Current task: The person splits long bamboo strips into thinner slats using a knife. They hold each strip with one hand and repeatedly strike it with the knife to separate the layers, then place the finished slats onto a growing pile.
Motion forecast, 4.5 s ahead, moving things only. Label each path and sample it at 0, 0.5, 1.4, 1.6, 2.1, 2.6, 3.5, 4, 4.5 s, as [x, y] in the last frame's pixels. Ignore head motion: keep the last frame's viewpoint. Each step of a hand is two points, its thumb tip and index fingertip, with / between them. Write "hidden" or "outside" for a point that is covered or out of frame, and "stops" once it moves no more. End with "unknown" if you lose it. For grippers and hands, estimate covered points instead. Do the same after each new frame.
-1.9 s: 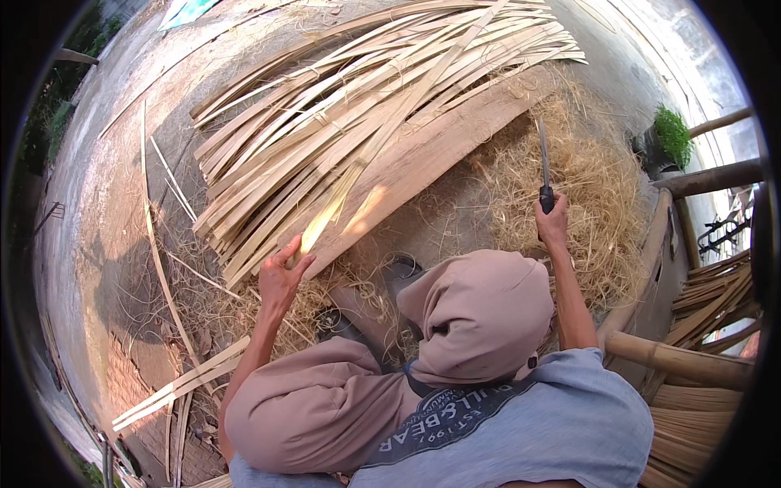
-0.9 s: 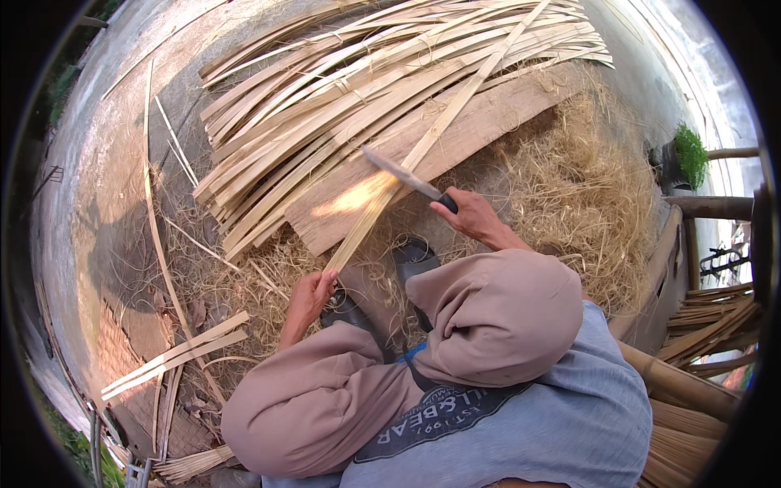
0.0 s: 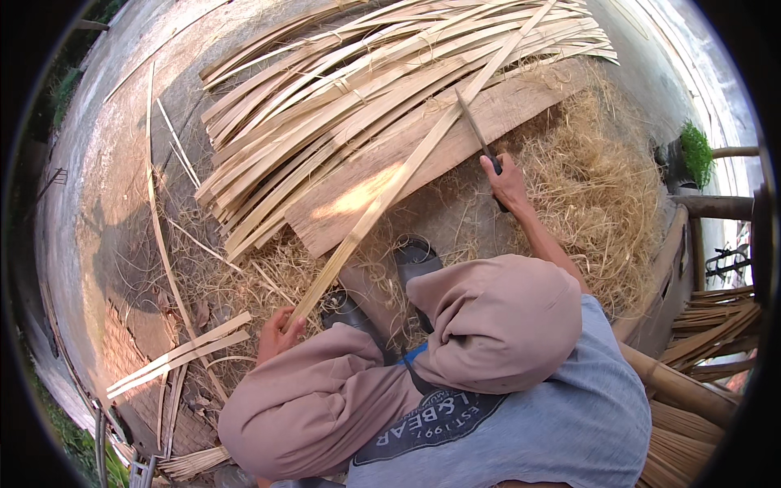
black-handled knife: [481, 140] [405, 197] [518, 126] [381, 227] [452, 153] [457, 125] [542, 123] [479, 128] [443, 159]
long pale bamboo strip: [417, 156] [405, 158] [413, 162] [403, 161] [410, 157] [414, 156] [414, 168] [411, 155] [440, 138]
left hand: [302, 318]/[302, 319] [320, 279]/[313, 271] [274, 339]/[274, 338] [303, 316]/[293, 327] [305, 318]/[293, 327] [297, 322]/[284, 323] [267, 354]/[254, 342] [298, 292]/[298, 301] [343, 253]/[341, 280]
right hand: [481, 158]/[491, 170] [422, 230]/[439, 226] [496, 142]/[507, 158] [418, 234]/[434, 229] [456, 182]/[473, 185] [466, 154]/[480, 162] [518, 136]/[527, 152] [485, 153]/[499, 164] [440, 203]/[456, 205]

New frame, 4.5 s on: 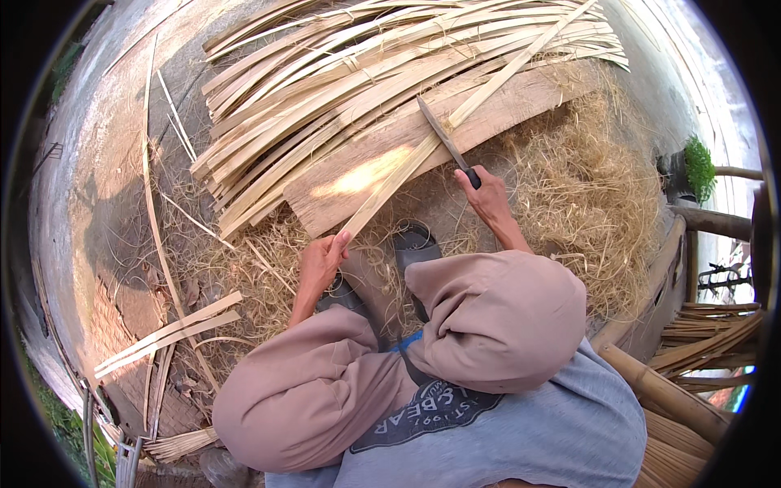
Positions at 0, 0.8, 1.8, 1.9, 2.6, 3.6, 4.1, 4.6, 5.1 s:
black-handled knife: [450, 145] [456, 143] [528, 117] [528, 113] [395, 227] [442, 155] [400, 207] [377, 242] [416, 178]
long pale bamboo strip: [449, 124] [448, 123] [443, 129] [444, 129] [431, 136] [441, 120] [430, 124] [429, 136] [416, 150]
left hand: [341, 235]/[337, 263] [349, 243]/[340, 229] [323, 270]/[313, 256] [324, 270]/[313, 256] [324, 271]/[310, 259] [340, 253]/[332, 238] [329, 262]/[319, 247] [326, 276]/[314, 263] [294, 299]/[289, 289]
right hand: [444, 190]/[460, 193] [465, 174]/[477, 183] [514, 133]/[523, 145] [515, 133]/[521, 146] [432, 226]/[436, 242] [449, 198]/[467, 194] [439, 204]/[458, 198] [423, 239]/[441, 232] [452, 186]/[469, 185]

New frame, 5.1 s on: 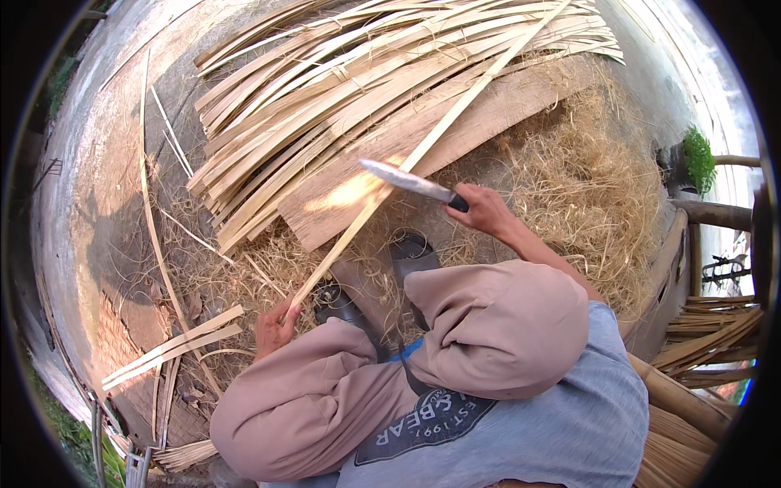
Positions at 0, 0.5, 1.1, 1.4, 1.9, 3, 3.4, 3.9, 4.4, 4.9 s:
black-handled knife: [416, 184] [447, 169] [371, 214] [393, 171] [399, 147] [378, 181] [386, 155] [352, 222] [360, 206] [332, 297]
long pale bamboo strip: [415, 156] [411, 139] [435, 122] [444, 105] [446, 103] [440, 95] stops
left hand: [295, 308]/[291, 297] [301, 251]/[289, 236] [435, 134]/[417, 127] [446, 112]/[437, 109] [450, 112]/[441, 105] [441, 107]/[436, 105] [438, 110]/[425, 106] [444, 107]/[432, 109] stops
right hand: [452, 191]/[469, 190] [458, 198]/[474, 205] [397, 250]/[395, 246] [393, 234]/[396, 223] [409, 210]/[410, 207] [387, 236]/[389, 223] [388, 228]/[391, 221] [376, 255]/[377, 243] [379, 256]/[379, 243] [370, 288]/[365, 274]

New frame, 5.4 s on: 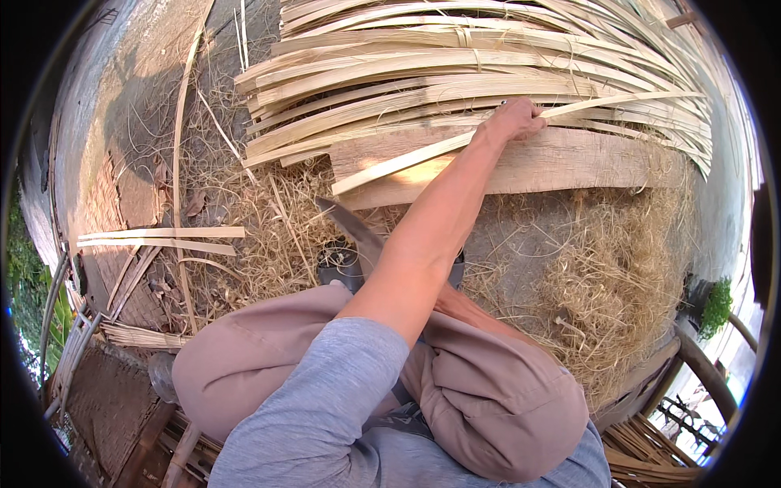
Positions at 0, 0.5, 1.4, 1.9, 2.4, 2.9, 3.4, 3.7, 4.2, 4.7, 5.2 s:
black-handled knife: [358, 229] [333, 251] [434, 230] [500, 174] [415, 223] [498, 187] [555, 162] [558, 171] [453, 204] [600, 185] [572, 170]
long pale bamboo strip: [544, 113] [549, 124] [554, 156] [528, 152] [509, 159] [497, 165] [490, 167] [506, 169] [521, 160] [485, 174] [469, 179]
left hand: [545, 127]/[541, 123] [541, 135]/[534, 98] [397, 219]/[378, 239] [360, 237]/[343, 256] [338, 247]/[324, 256] [318, 256]/[307, 264] [297, 267]/[286, 278] [316, 258]/[303, 274] [349, 236]/[334, 256] [286, 270]/[280, 285] [376, 213]/[372, 222]
right hand: [400, 254]/[399, 240] [394, 276]/[399, 258] [478, 237]/[495, 245] [518, 204]/[528, 222] [457, 238]/[481, 246] [516, 223]/[535, 235] [555, 199]/[564, 218] [552, 188]/[551, 212] [489, 222]/[504, 237] [581, 190]/[573, 215] [568, 180]/[565, 208]

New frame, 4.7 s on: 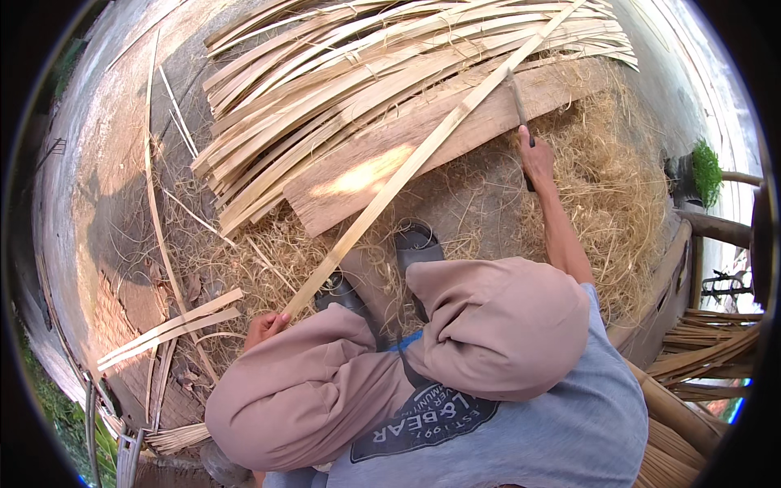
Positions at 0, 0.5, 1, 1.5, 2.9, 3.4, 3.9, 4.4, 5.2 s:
black-handled knife: [521, 120] [491, 121] [487, 123] [486, 125] [409, 193] [381, 231] [380, 221] [487, 114] [428, 152]
long pale bamboo strip: [415, 160] [404, 171] [396, 179] [396, 179] [404, 168] [405, 164] [405, 159] [403, 165] [402, 171]
left hand: [287, 316]/[287, 332] [339, 233]/[341, 244] [358, 255]/[377, 263] [379, 252]/[388, 251] [350, 246]/[345, 227] [342, 244]/[342, 234] [336, 236]/[338, 239] [317, 260]/[319, 263] [343, 257]/[332, 235]
right hand: [506, 132]/[514, 158] [491, 130]/[504, 156] [487, 131]/[495, 159] [486, 133]/[492, 162] [435, 214]/[457, 214] [420, 230]/[446, 230] [419, 218]/[443, 220] [471, 145]/[490, 164] [442, 178]/[457, 198]

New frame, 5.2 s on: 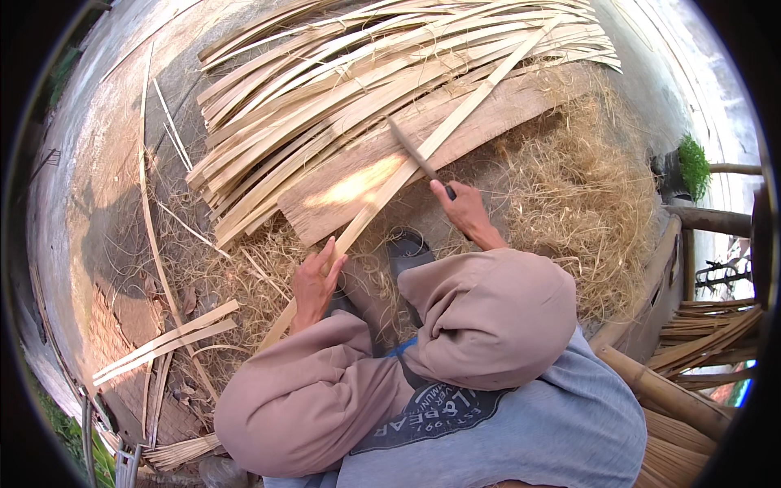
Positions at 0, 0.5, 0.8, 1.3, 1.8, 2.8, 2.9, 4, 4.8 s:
black-handled knife: [422, 161] [394, 217] [457, 125] [367, 221] [393, 198] [394, 196] [424, 168] [447, 138] [405, 216]
long pale bamboo strip: [398, 179] [393, 178] [384, 180] [383, 187] [389, 183] [377, 191] [377, 190] [384, 189] [388, 197]
left hand: [340, 265]/[329, 243] [330, 256]/[326, 250] [306, 283]/[303, 271] [314, 277]/[300, 295] [321, 274]/[307, 290] [326, 254]/[317, 263] [327, 254]/[317, 263] [308, 274]/[299, 286] [324, 272]/[320, 255]
right hand: [437, 186]/[452, 206] [431, 212]/[454, 213] [467, 148]/[485, 168] [403, 224]/[427, 226] [428, 201]/[452, 205] [426, 208]/[450, 213] [441, 192]/[465, 201] [458, 162]/[477, 180] [427, 235]/[449, 237]

